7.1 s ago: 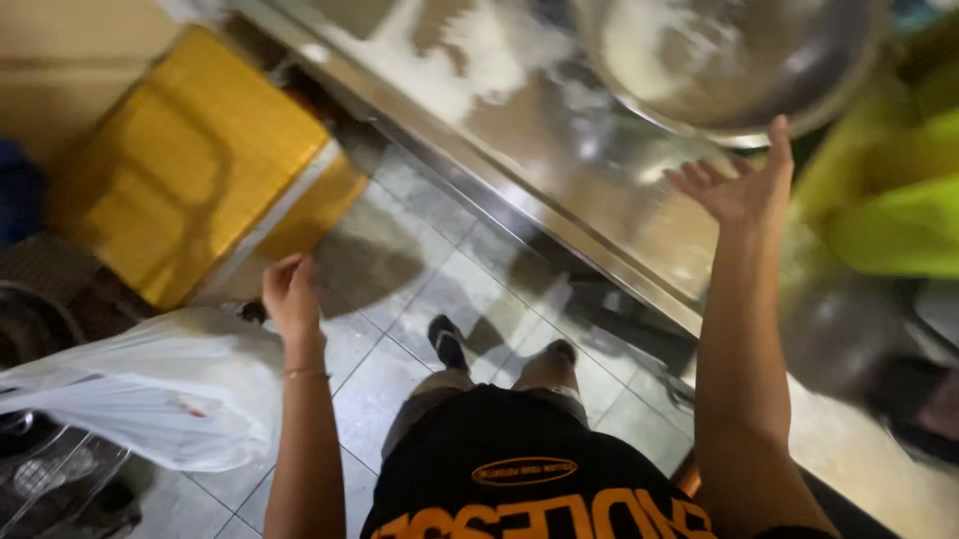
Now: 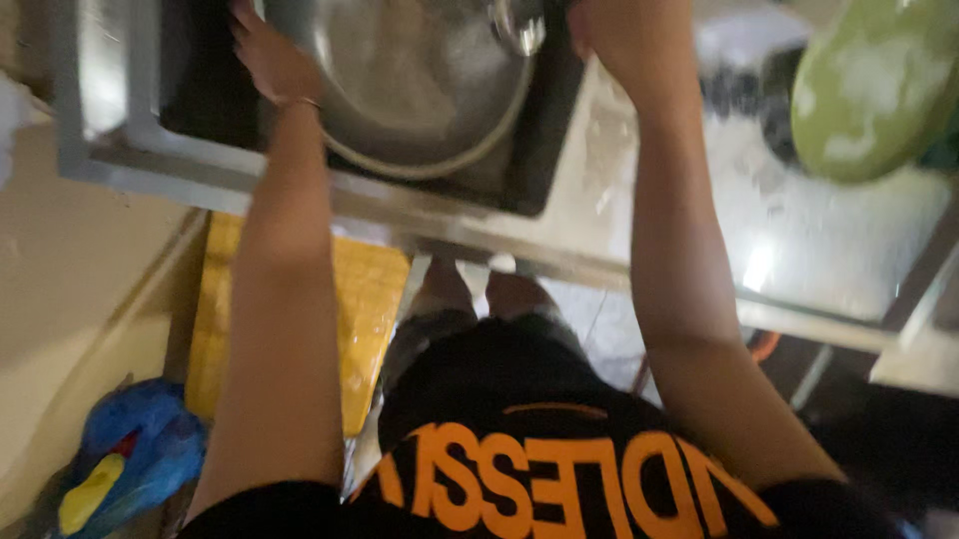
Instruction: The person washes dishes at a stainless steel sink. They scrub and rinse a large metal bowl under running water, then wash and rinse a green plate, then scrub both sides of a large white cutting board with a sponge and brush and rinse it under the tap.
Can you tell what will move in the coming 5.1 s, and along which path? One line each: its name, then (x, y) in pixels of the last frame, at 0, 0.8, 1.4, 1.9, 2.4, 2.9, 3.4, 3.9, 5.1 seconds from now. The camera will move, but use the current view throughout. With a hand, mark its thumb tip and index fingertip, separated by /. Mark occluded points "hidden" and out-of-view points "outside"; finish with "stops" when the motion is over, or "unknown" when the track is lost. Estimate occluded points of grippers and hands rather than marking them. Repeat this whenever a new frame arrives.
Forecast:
large stainless steel bowl: (417, 63) (396, 76) (392, 56) (392, 41) (405, 61) (406, 74) (418, 71) (410, 55) (391, 32)
chrome spray faucet with black hose: (520, 24) outside outside outside (383, 14) (494, 79) (516, 40) outside outside
left hand: (292, 29)/outside (461, 47)/(438, 1) outside outside (326, 114)/(285, 53) (439, 201)/(454, 190) (343, 54)/(334, 35) (313, 26)/(295, 29) (310, 55)/(298, 81)
right hand: outside/(578, 1) outside/(620, 3) outside outside (503, 8)/(482, 25) (571, 59)/(555, 79) outside/(592, 22) (449, 116)/(446, 96) (432, 110)/(438, 73)

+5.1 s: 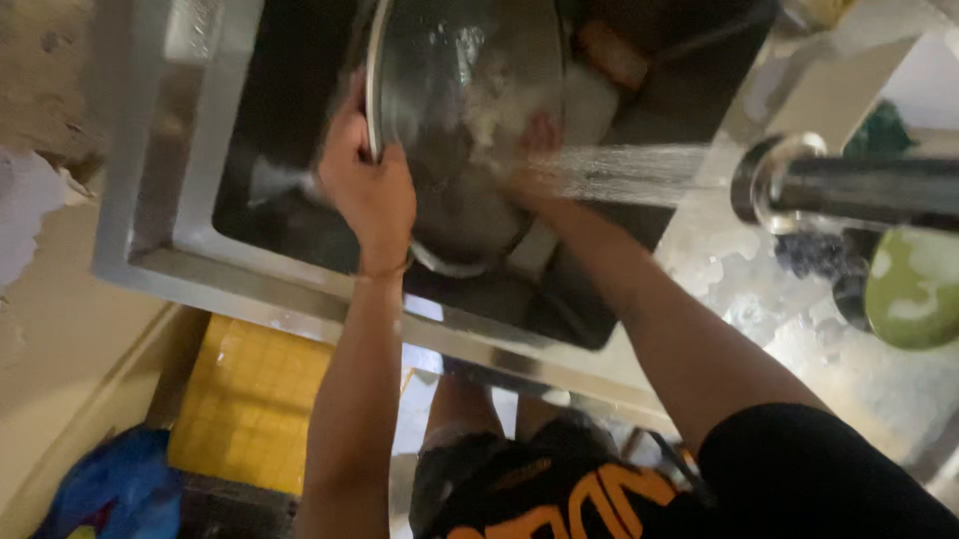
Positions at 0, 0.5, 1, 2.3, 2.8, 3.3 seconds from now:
large stainless steel bowl: (468, 117) (460, 118) (464, 117) (401, 83) (367, 104) (419, 110)
chrome spray faucet with black hose: (794, 183) (794, 183) (794, 183) (794, 183) (646, 182) (519, 181)
left hand: (383, 131)/(368, 158) (364, 140)/(354, 150) (375, 158)/(369, 146) (395, 105)/(402, 106) (419, 103)/(429, 106) (543, 104)/(559, 90)
right hand: (478, 171)/(488, 135) (460, 190)/(459, 152) (390, 109)/(398, 57) (583, 106)/(574, 75) unknown

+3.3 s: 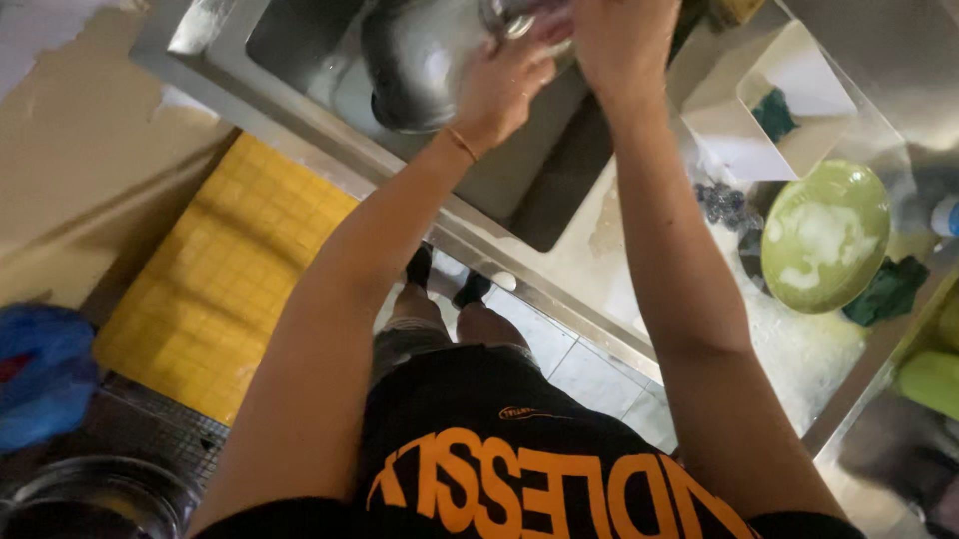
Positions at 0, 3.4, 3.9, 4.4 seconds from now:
large stainless steel bowl: (435, 57) (376, 13) (452, 124) (615, 197)
left hand: (534, 75)/(549, 65) outside (252, 85)/(294, 70) (496, 303)/(485, 240)

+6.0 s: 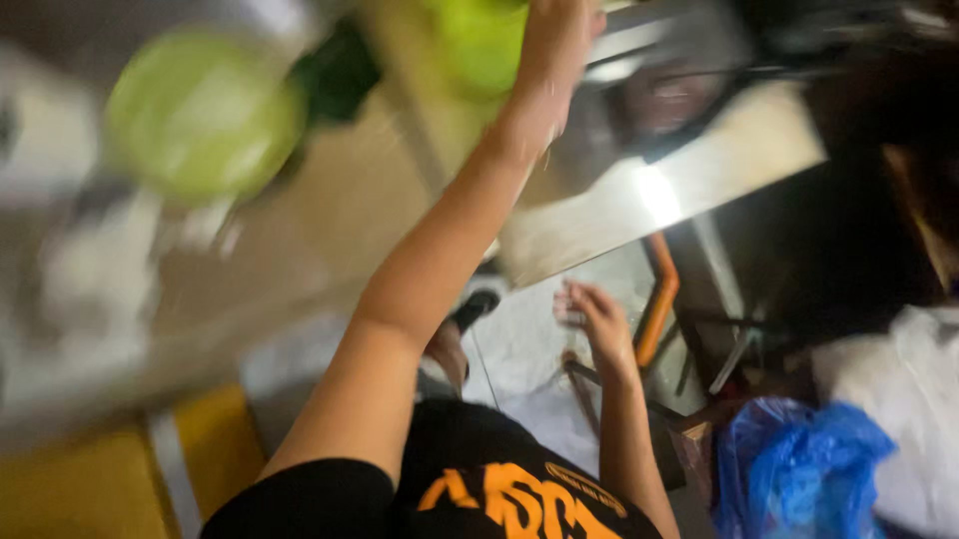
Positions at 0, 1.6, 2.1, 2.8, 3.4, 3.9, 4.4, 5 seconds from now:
green plate: (204, 117) outside outside outside outside outside outside outside
right hand: (574, 295)/(563, 288) (78, 280)/(82, 263) outside outside outside outside/(33, 261) (4, 230)/(45, 249) outside/(16, 252)

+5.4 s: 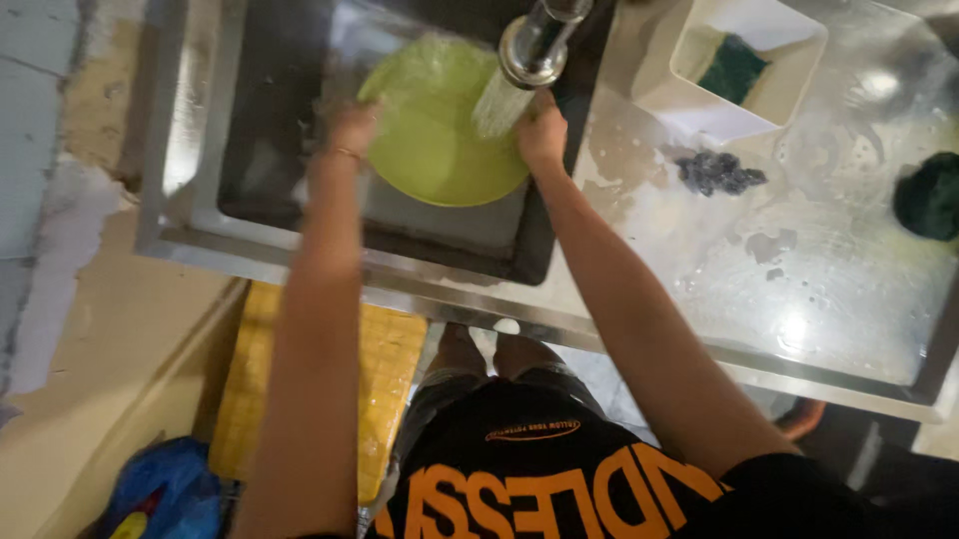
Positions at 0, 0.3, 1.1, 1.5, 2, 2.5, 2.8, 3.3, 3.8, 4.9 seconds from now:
green plate: (447, 123) (497, 116) (475, 117) (425, 111) (436, 131) (472, 120) (448, 124) (471, 93) (451, 106) (432, 106)
left hand: (394, 77)/(390, 112) (412, 78)/(409, 101) (388, 96)/(403, 117) (336, 109)/(367, 119) (482, 96)/(434, 61) (466, 111)/(429, 68) (514, 145)/(502, 137) (433, 77)/(438, 76) (385, 112)/(394, 109) (354, 122)/(367, 108)
right hand: (515, 93)/(532, 70) (411, 103)/(432, 51) (434, 112)/(452, 60) (443, 115)/(447, 73) (522, 106)/(500, 127) (553, 95)/(522, 107) (496, 71)/(489, 79) (440, 84)/(461, 37) (509, 60)/(512, 32) (482, 70)/(505, 44)

